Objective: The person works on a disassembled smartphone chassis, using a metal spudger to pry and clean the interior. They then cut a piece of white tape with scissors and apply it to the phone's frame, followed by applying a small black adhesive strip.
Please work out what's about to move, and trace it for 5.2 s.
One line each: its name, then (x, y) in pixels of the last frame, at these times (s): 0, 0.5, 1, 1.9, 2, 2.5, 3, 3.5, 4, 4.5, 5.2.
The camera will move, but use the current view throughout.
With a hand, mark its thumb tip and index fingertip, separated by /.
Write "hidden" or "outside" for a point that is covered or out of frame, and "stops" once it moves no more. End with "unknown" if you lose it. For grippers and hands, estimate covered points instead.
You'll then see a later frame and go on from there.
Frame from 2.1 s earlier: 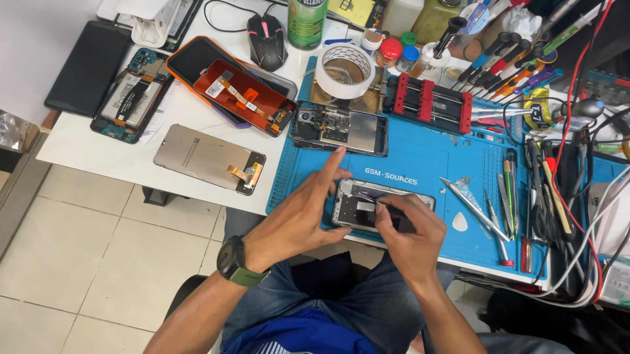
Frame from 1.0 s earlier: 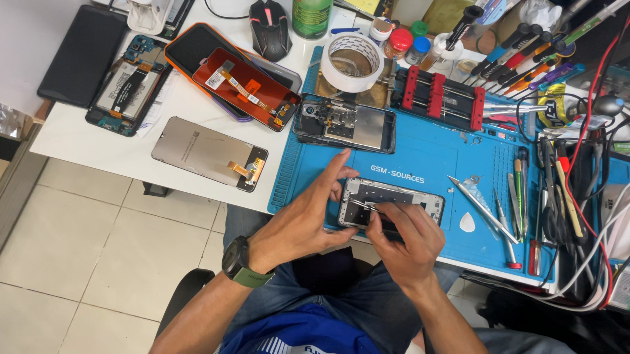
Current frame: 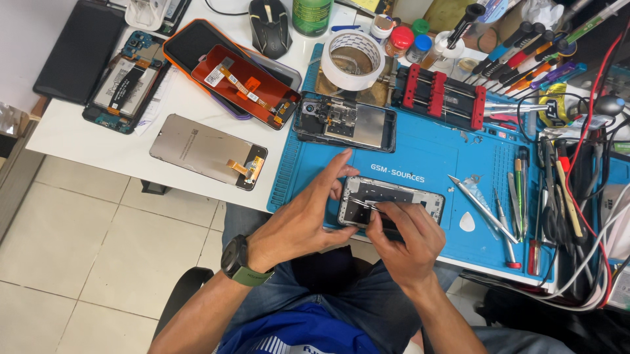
right hand: (375, 206)/(375, 206) (376, 207)/(376, 205) (375, 206)/(376, 205) (374, 207)/(375, 205) (375, 206)/(375, 204) (380, 207)/(381, 206) (374, 207)/(374, 205) (375, 206)/(375, 205) (376, 206)/(376, 206) (373, 206)/(373, 205) (390, 208)/(390, 208)

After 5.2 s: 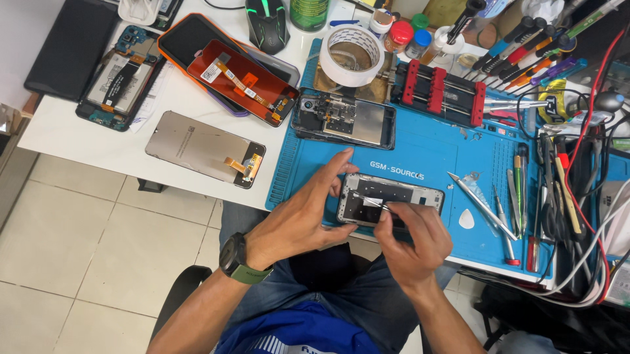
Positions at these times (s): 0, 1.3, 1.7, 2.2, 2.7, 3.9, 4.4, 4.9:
metal tweezers: (376, 204) (404, 216) (402, 258) (353, 266) (391, 275) (438, 187) stops
yellow glue tube: (552, 101) (552, 101) (552, 101) (552, 101) (552, 101) (552, 101) (566, 98) hidden
left hand: (352, 231)/(348, 149) (354, 231)/(349, 154) (359, 254)/(358, 198) (241, 229)/(243, 229) (242, 209)/(238, 203) (371, 231)/(345, 166) (369, 229)/(345, 167) (372, 243)/(358, 183)
right hand: (390, 207)/(390, 207) (409, 220)/(410, 215) (409, 265)/(411, 261) (358, 275)/(355, 269) (393, 280)/(391, 270) (603, 111)/(611, 102) (584, 114)/(592, 107) unknown

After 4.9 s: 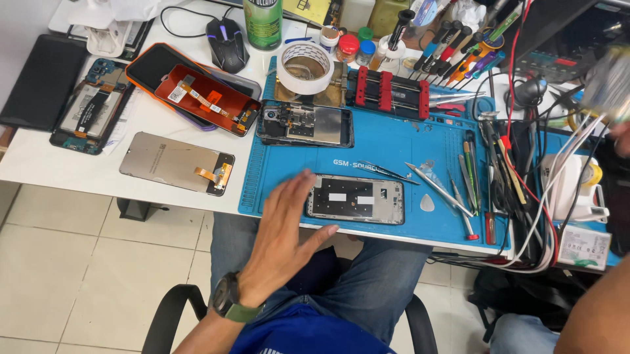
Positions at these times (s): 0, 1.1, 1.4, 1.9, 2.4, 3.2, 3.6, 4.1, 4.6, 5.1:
yellow glue tube: hidden (346, 265) (329, 259) (368, 264) (366, 260) (403, 172) (496, 162) (446, 173) (435, 178) (345, 204)
small white glue cap: hidden (315, 308) (321, 301) (331, 288) (326, 269) hidden hidden (384, 133) stops
left hand: (335, 228)/(315, 175) (344, 293)/(323, 272) (326, 282)/(312, 264) (358, 284)/(347, 266) (354, 283)/(348, 261) (375, 176)/(370, 179) (357, 162)/(361, 163) (350, 168)/(364, 136) (320, 227)/(307, 150) (330, 229)/(292, 158)

